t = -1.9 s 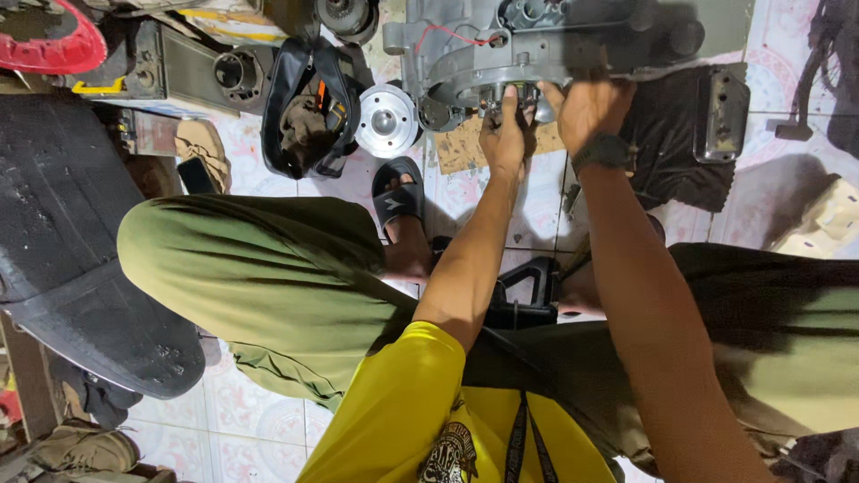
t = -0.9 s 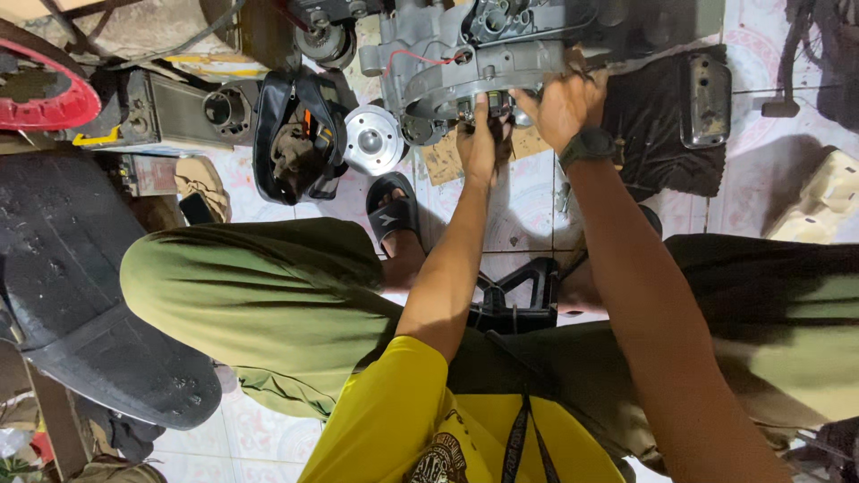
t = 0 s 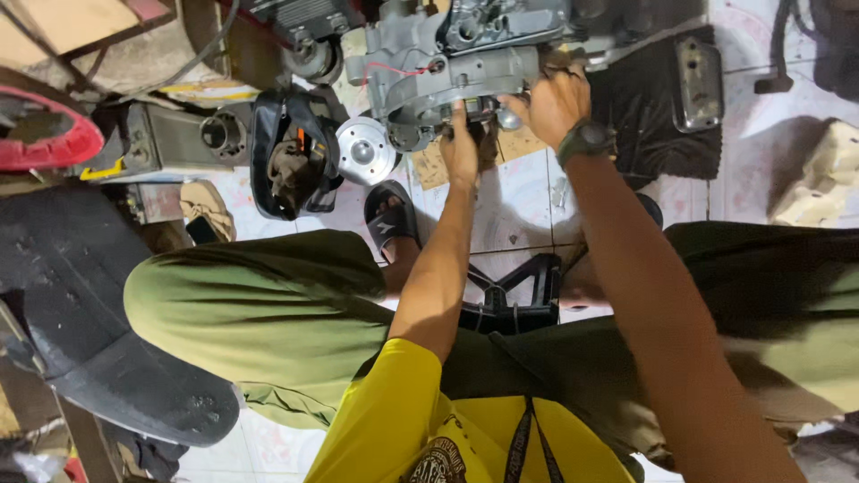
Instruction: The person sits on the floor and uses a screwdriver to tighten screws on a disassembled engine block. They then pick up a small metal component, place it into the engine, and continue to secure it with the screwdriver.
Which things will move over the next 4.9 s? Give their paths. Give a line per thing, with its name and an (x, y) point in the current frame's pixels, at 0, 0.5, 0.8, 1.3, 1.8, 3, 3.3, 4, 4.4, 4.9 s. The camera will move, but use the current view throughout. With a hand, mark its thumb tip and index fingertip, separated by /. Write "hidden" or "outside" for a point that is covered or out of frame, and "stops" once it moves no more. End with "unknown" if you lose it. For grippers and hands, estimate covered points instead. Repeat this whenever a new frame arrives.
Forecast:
yellow and black handled screwdriver: hidden (615, 140) (615, 140) (620, 130) (636, 125) (519, 156) (503, 160) (501, 160) (502, 164) (496, 147)
small metal screw: hidden hidden hidden hidden hidden (492, 133) (477, 145) (470, 170) (470, 168) (459, 148)
left hand: (462, 105)/(475, 121) (471, 135)/(498, 139) (563, 137)/(557, 140) (596, 129)/(607, 114) (596, 129)/(599, 119) (484, 133)/(484, 130) (475, 143)/(476, 137) (486, 175)/(489, 173) (483, 173)/(484, 169) (466, 148)/(471, 147)
right hand: (495, 95)/(539, 99) (683, 125)/(667, 132) (667, 145)/(659, 144) (621, 133)/(636, 120) (632, 131)/(631, 133) (518, 174)/(511, 156) (496, 169)/(496, 160) (492, 161)/(489, 152) (496, 176)/(490, 173) (498, 153)/(492, 155)

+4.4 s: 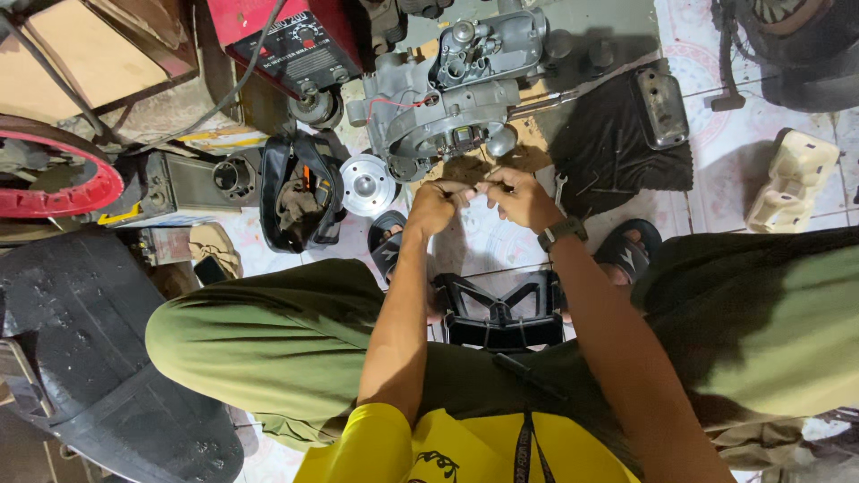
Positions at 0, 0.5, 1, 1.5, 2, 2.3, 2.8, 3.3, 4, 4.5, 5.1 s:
yellow and black handled screwdriver: (494, 185) (487, 169) (479, 189) (473, 194) (467, 188) (458, 189) (455, 188) (443, 182) (441, 177) stops
small metal screw: (464, 190) (454, 173) (444, 173) (445, 173) (435, 164) (424, 168) (425, 167) (428, 159) hidden hidden hidden
left hand: (477, 193)/(478, 191) (460, 172)/(464, 171) (450, 169)/(456, 177) (458, 178)/(464, 183) (432, 169)/(435, 166) (422, 163)/(427, 162) (425, 160)/(431, 160) (428, 151)/(431, 152) stops
right hand: (489, 195)/(484, 193) (489, 174)/(484, 176) (469, 190)/(477, 181) (465, 201)/(474, 189) (460, 197)/(463, 184) (452, 199)/(451, 184) (447, 198)/(447, 187) (434, 187)/(439, 179) (428, 173)/(432, 174) (429, 169)/(435, 168) (436, 167)/(436, 170)

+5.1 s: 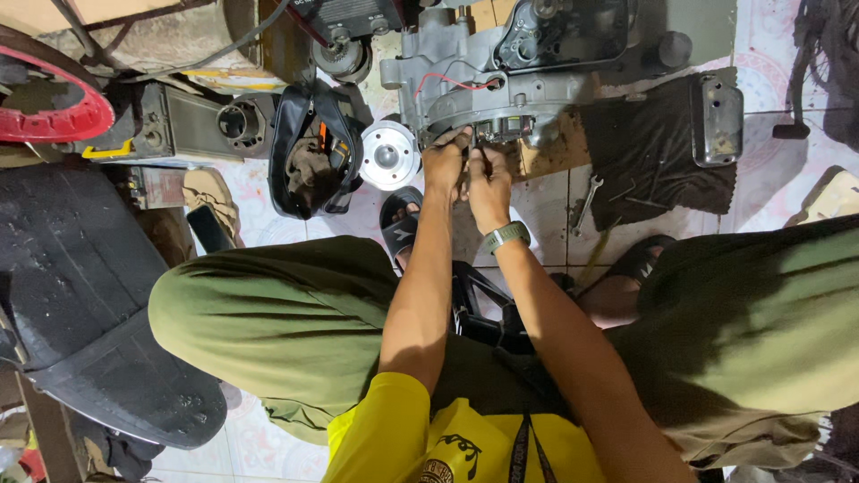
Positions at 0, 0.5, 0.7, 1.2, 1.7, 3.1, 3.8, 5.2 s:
left hand: (473, 129)/(472, 129) (475, 138)/(472, 141) (478, 137)/(475, 138) (478, 137)/(474, 137) (480, 129)/(477, 128) (471, 133)/(474, 137) (472, 136)/(475, 141) (476, 141)/(478, 151)

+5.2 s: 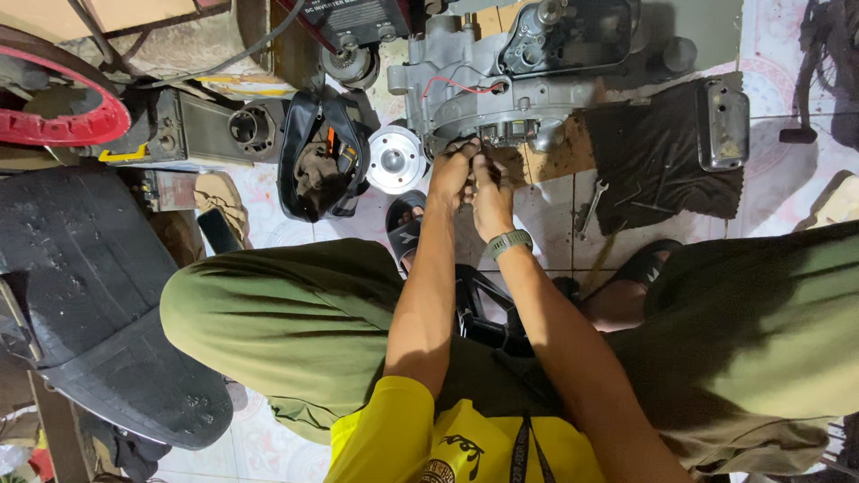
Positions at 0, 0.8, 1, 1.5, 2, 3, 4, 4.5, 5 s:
left hand: (479, 148)/(481, 157) (481, 140)/(482, 150) (478, 145)/(479, 154) (415, 105)/(419, 100) (436, 90)/(444, 90) (433, 94)/(435, 94) (434, 92)/(437, 91) (430, 89)/(434, 90) (428, 94)/(440, 95)
right hand: (481, 159)/(478, 170) (484, 160)/(473, 171) (482, 157)/(475, 167) (491, 157)/(471, 167) (487, 156)/(471, 166) (471, 154)/(476, 162) (470, 155)/(483, 159) (471, 151)/(478, 147) (479, 151)/(464, 161)

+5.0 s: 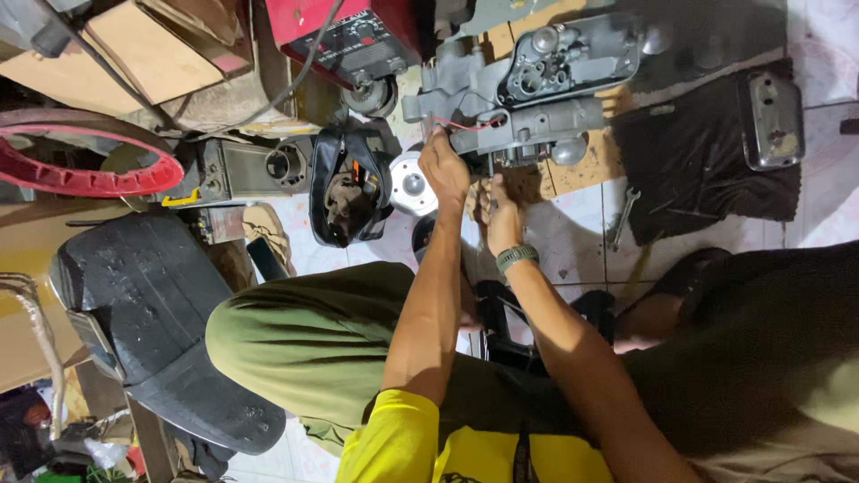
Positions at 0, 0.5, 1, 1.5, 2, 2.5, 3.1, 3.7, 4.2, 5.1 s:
yellow and black handled screwdriver: (491, 180) (493, 176) (499, 175) (641, 212) (705, 209) (697, 197) (714, 194) (650, 183) (607, 191) (563, 181)
small metal screw: hidden hidden hidden hidden hidden hidden hidden (621, 152) (575, 159) (549, 152)
left hand: (434, 126)/(449, 122) (436, 126)/(448, 121) (443, 125)/(442, 116) (527, 188)/(514, 188) (668, 171)/(653, 168) (662, 158)/(648, 158) (673, 151)/(666, 143) (627, 147)/(625, 146) (583, 153)/(584, 149) (555, 144)/(551, 141)
right hand: (493, 172)/(479, 182) (486, 171)/(490, 167) (494, 169)/(483, 176) (624, 204)/(614, 203) (704, 212)/(691, 215) (713, 207)/(700, 207) (713, 197)/(706, 199) (643, 184)/(646, 177) (597, 193)/(601, 183) (557, 173)/(557, 169)

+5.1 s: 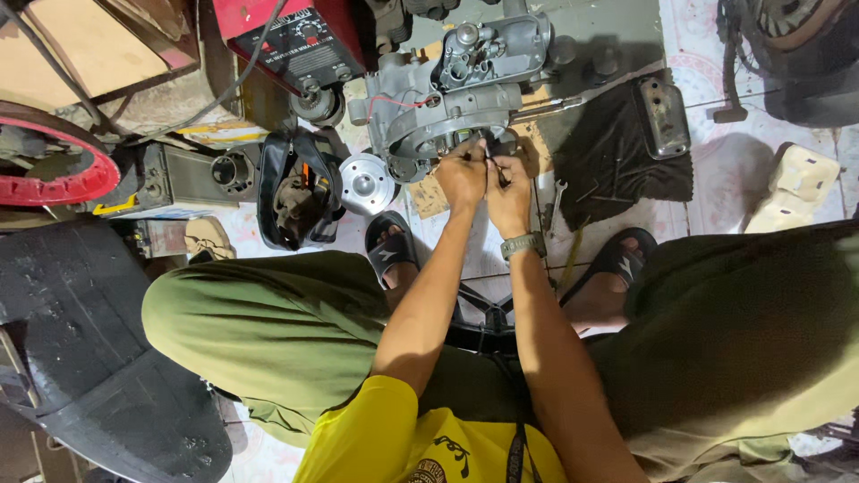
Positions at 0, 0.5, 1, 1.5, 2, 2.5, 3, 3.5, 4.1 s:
yellow and black handled screwdriver: (495, 165) (492, 161) (490, 164) (489, 159) (488, 157) (490, 159) (500, 166) (504, 145) (499, 143)
left hand: (486, 134)/(483, 133) (485, 145)/(480, 133) (482, 142)/(477, 131) (482, 145)/(479, 136) (476, 149)/(469, 144) (486, 146)/(476, 132) (483, 146)/(475, 134) (461, 151)/(466, 139) (445, 152)/(450, 144)
right hand: (489, 158)/(489, 156) (488, 164)/(486, 151) (482, 163)/(483, 151) (478, 164)/(486, 151) (486, 168)/(487, 152) (483, 163)/(484, 155) (493, 164)/(501, 152) (477, 124)/(486, 124) (481, 126)/(483, 126)

